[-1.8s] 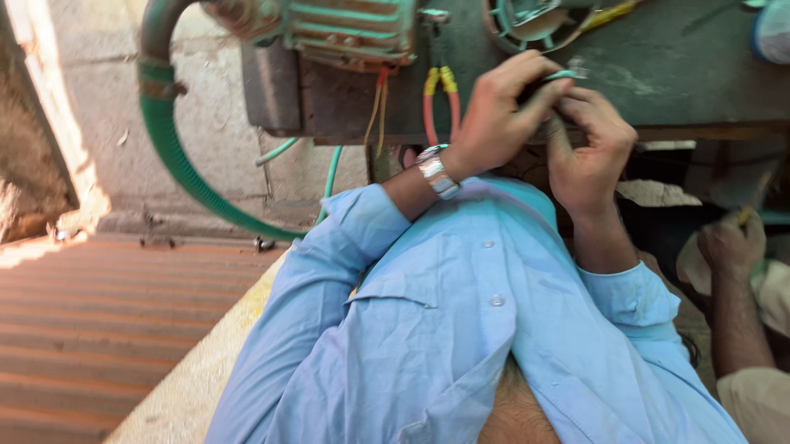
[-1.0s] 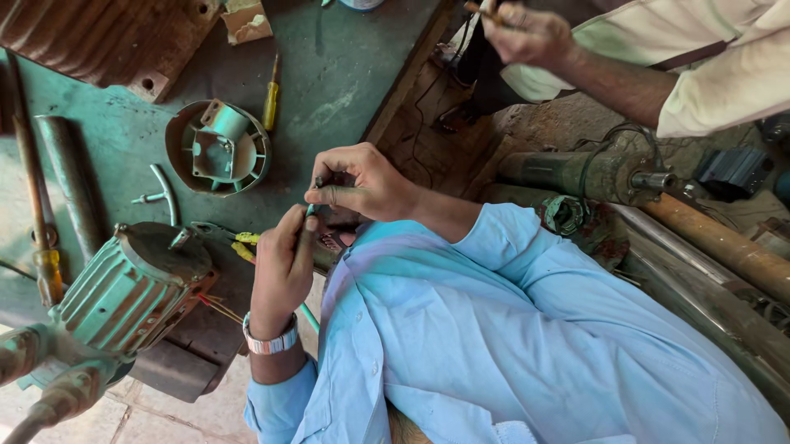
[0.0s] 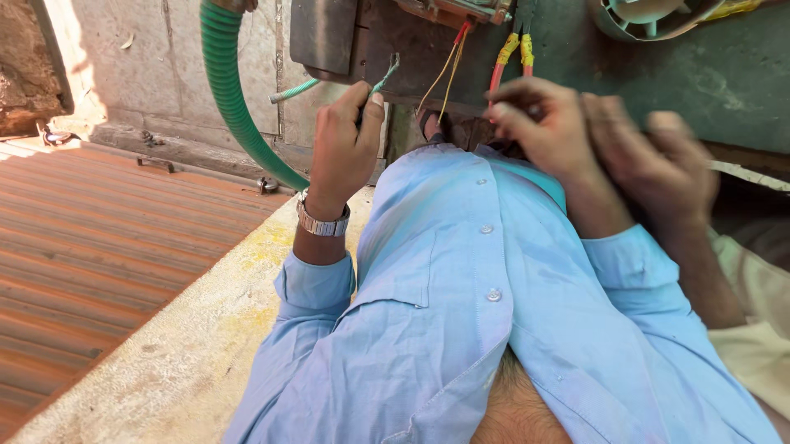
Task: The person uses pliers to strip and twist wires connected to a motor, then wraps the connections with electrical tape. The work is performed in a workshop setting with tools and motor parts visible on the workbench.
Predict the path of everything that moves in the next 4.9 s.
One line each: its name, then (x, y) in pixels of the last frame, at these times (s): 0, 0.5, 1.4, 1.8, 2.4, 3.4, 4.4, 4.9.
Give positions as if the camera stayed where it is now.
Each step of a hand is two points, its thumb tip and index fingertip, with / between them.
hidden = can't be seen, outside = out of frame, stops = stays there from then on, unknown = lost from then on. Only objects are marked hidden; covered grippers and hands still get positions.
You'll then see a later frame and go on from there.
pliers with red and yellow handles: (516, 52) (516, 52) (516, 52) (516, 52) (550, 39) (685, 51) stops
white capacitor with wire leads: (380, 84) (439, 71) (470, 44) (488, 30) (489, 49) (604, 91) (563, 59) (568, 71)
left hand: (379, 90)/(370, 114) (432, 82)/(427, 93) (469, 49)/(449, 70) (498, 36)/(489, 61) (501, 9)/(499, 37) outside/(653, 19) (683, 10)/(647, 43) (678, 6)/(635, 43)
right hand: (500, 105)/(497, 109) (472, 100)/(464, 110) (561, 47)/(556, 70) (626, 56)/(633, 45) (531, 81)/(552, 25) (631, 72)/(668, 15) (644, 86)/(635, 57) (633, 78)/(679, 12)

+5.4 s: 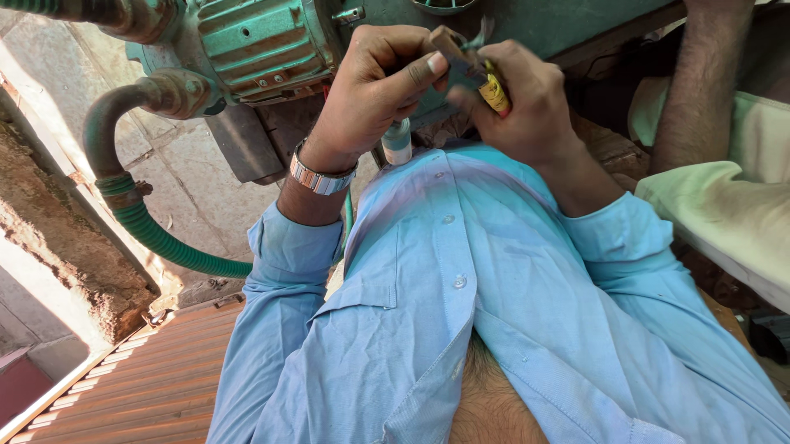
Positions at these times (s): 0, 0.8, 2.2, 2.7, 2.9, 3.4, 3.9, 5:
pliers with red and yellow handles: (479, 74) (513, 79) (505, 78) (588, 27) (592, 42) (686, 48) (655, 32) (617, 38)
white capacitor with wire leads: (396, 138) (426, 131) (350, 53) (506, 70) (507, 78) (488, 104) (522, 80) (485, 62)
left hand: (443, 64)/(449, 81) (471, 68)/(474, 77) (476, 73)/(481, 37) (503, 70)/(519, 66) (514, 81)/(533, 64) (522, 113)/(534, 92) (506, 101)/(515, 90) (481, 59)/(475, 68)
right hand: (457, 89)/(481, 59) (475, 103)/(477, 75) (475, 101)/(484, 103) (568, 34)/(552, 22) (566, 43)/(546, 36) (618, 89)/(600, 48) (571, 45)/(596, 35) (519, 56)/(567, 27)

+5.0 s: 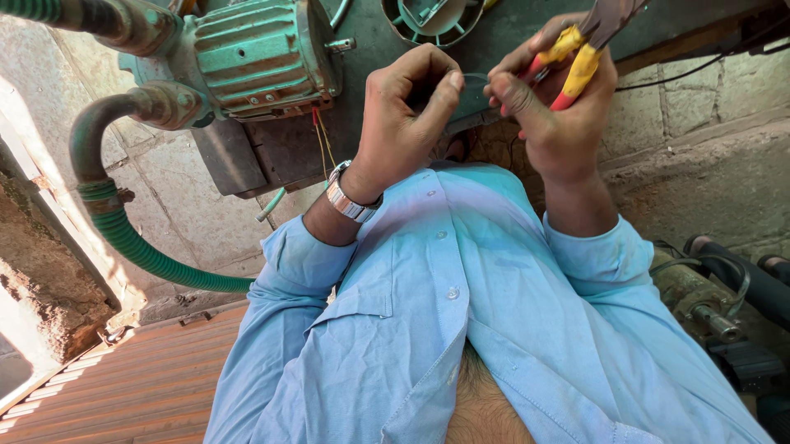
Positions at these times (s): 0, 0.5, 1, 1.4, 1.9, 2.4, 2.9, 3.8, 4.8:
pliers with red and yellow handles: (575, 52) (600, 57) (548, 59) (479, 87) (487, 79) (495, 75) (485, 82) (483, 84) (492, 88)
white capacitor with wire leads: (467, 79) (495, 86) (470, 57) (460, 56) (464, 56) (458, 52) (459, 73) (459, 76) (392, 88)
left hand: (462, 76)/(457, 85) (484, 89)/(480, 98) (465, 62)/(468, 66) (455, 56)/(454, 57) (457, 57)/(459, 56) (450, 54)/(454, 53) (460, 61)/(460, 58) (463, 74)/(457, 69) (469, 81)/(468, 64)
right hand: (499, 73)/(542, 46) (518, 65)/(563, 43) (519, 70)/(513, 48) (460, 112)/(459, 77) (461, 99)/(471, 93) (471, 96)/(468, 76) (462, 97)/(470, 68) (460, 101)/(471, 58) (471, 105)/(478, 82)

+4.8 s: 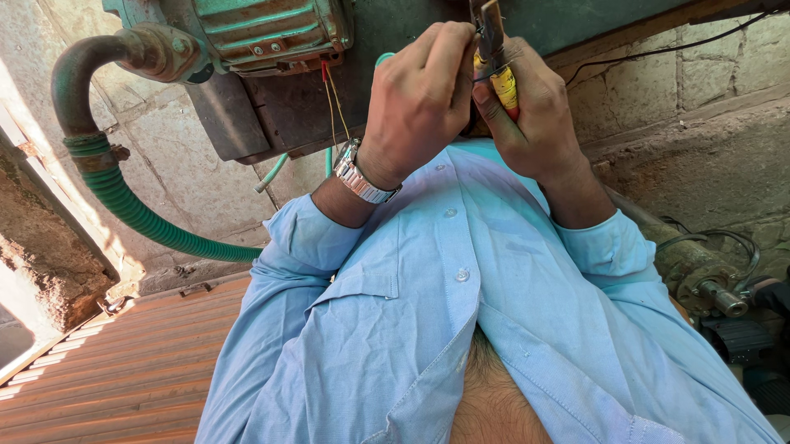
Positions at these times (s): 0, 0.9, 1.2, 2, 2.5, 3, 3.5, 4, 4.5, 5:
pliers with red and yellow handles: (496, 64) (497, 41) (533, 36) (571, 45) (570, 32) (560, 21) outside (578, 34) (526, 26) (541, 32)
white capacitor with wire leads: (388, 62) (376, 71) (505, 31) outside (450, 44) (431, 55) outside (470, 1) outside (502, 3)
left hand: (472, 56)/(471, 35) (481, 57)/(474, 47) (500, 60)/(506, 29) (532, 21)/(533, 7) (539, 50)/(555, 17) (527, 48)/(541, 24) (485, 27)/(486, 15) (464, 18)/(459, 4) (496, 0)/outside (530, 5)/outside
right hand: (473, 83)/(482, 57) (501, 56)/(505, 33) (540, 50)/(545, 22) (579, 57)/(569, 26) (560, 48)/outside (564, 38)/outside outside (551, 39)/(541, 11) (505, 44)/outside (508, 40)/outside

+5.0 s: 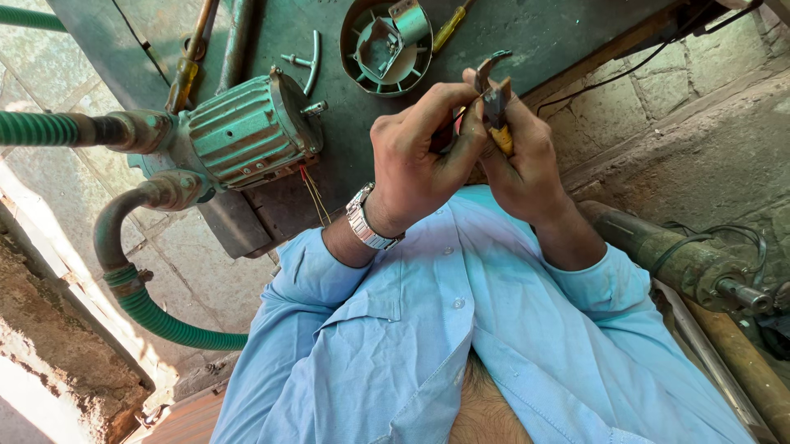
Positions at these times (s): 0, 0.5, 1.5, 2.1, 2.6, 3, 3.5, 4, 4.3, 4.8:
white capacitor with wire leads: (459, 113) (454, 116) (456, 125) (441, 120) (449, 115) (436, 124) (435, 168) (435, 170) (452, 126) (449, 118)
left hand: (479, 111)/(476, 95) (471, 111)/(469, 98) (477, 122)/(472, 103) (464, 119)/(467, 112) (465, 105)/(465, 105) (463, 107)/(464, 109) (461, 116)/(465, 120) (461, 114)/(466, 118) (471, 118)/(462, 115) (464, 113)/(460, 113)
right hand: (471, 130)/(476, 75) (469, 122)/(478, 73) (466, 115)/(486, 120) (461, 117)/(481, 125) (470, 117)/(467, 112) (456, 125)/(463, 78) (456, 123)/(463, 81) (457, 123)/(462, 96) (458, 127)/(468, 126) (464, 137)/(467, 122)

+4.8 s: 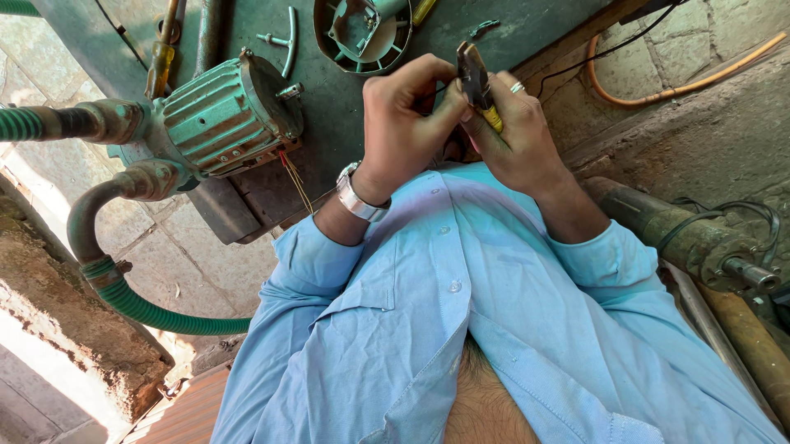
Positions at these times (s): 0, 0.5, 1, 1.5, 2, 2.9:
pliers with red and yellow handles: (479, 91) (477, 100) (473, 98) (475, 92) (483, 89) (456, 21)
white capacitor with wire leads: (444, 91) (426, 156) (420, 161) (436, 99) (455, 102) (403, 123)
left hand: (460, 86)/(456, 86) (457, 91)/(460, 102) (457, 92)/(459, 103) (458, 85)/(453, 83) (470, 83)/(465, 69) (399, 123)/(399, 128)
right hand: (461, 112)/(465, 96) (454, 96)/(458, 54) (451, 94)/(458, 51) (454, 86)/(471, 89) (465, 81)/(480, 89) (432, 107)/(429, 85)

